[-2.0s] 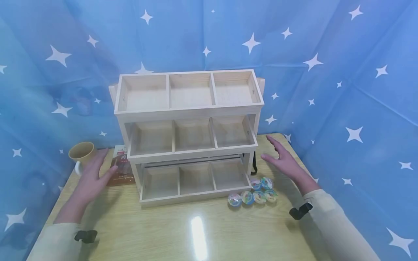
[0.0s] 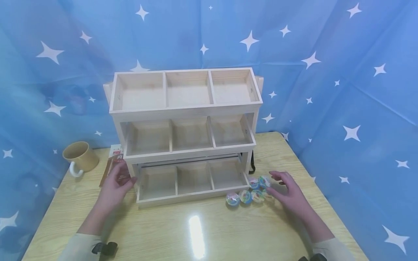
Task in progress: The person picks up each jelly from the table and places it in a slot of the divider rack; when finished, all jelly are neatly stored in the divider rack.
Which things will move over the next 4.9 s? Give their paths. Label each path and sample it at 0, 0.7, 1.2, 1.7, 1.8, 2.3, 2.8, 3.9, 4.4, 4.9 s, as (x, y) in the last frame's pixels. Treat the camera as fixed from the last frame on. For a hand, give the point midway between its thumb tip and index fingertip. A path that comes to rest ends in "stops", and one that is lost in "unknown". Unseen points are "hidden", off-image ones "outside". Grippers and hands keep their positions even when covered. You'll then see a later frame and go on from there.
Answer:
yellow jelly cup: (268, 194) (268, 194) (269, 195) (270, 195) (271, 196) (273, 196) (266, 183) (207, 174) (187, 176) (168, 179)
right hand: (274, 181) (273, 194) (273, 196) (274, 197) (274, 198) (277, 198) (269, 184) (211, 176) (190, 178) (172, 182)

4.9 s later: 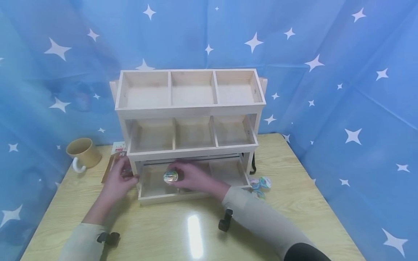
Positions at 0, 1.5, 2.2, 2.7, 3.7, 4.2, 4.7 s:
yellow jelly cup: (170, 177) (151, 185) stops
right hand: (174, 180) (153, 190) (159, 184) (197, 185) (260, 195) (263, 198) (262, 199)

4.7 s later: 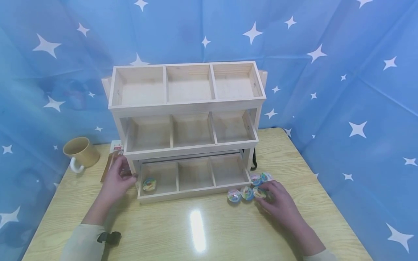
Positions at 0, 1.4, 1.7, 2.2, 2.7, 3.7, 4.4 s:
yellow jelly cup: (259, 193) (214, 182) (197, 180) (176, 180) (165, 182) stops
right hand: (263, 196) (218, 184) (200, 181) (179, 181) (167, 184) stops

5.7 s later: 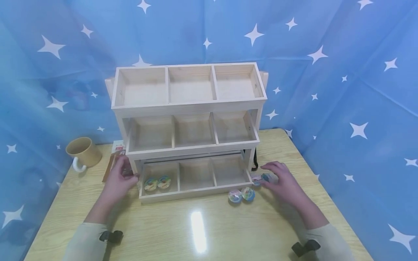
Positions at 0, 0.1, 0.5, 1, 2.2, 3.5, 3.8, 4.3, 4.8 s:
blue and white jelly cup: (267, 178) (267, 178) (267, 178) (268, 179) (258, 175) (196, 176) (190, 177) (187, 180) (186, 181)
right hand: (266, 176) (269, 176) (272, 178) (271, 180) (262, 177) (200, 177) (194, 177) (191, 181) (190, 182)

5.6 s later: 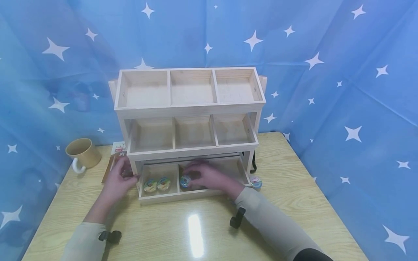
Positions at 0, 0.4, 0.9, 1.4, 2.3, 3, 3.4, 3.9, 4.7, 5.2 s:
pink and blue jelly cup: (257, 183) (257, 183) (257, 183) (257, 183) (256, 183) (257, 183) (259, 180) (249, 178) (215, 178) (203, 178)
right hand: (190, 180) (198, 175) (230, 173) (259, 175) (259, 182) (259, 185) (262, 183) (253, 182) (219, 180) (205, 181)

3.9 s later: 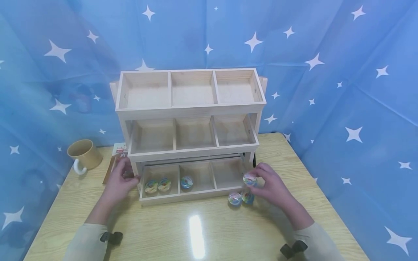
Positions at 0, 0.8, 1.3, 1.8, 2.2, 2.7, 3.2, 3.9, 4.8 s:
pink and blue jelly cup: (250, 179) (216, 179) (204, 179) (202, 180) stops
right hand: (253, 183) (219, 181) (206, 182) (203, 183) (202, 183) (202, 184) (204, 181) (236, 184) (252, 199)

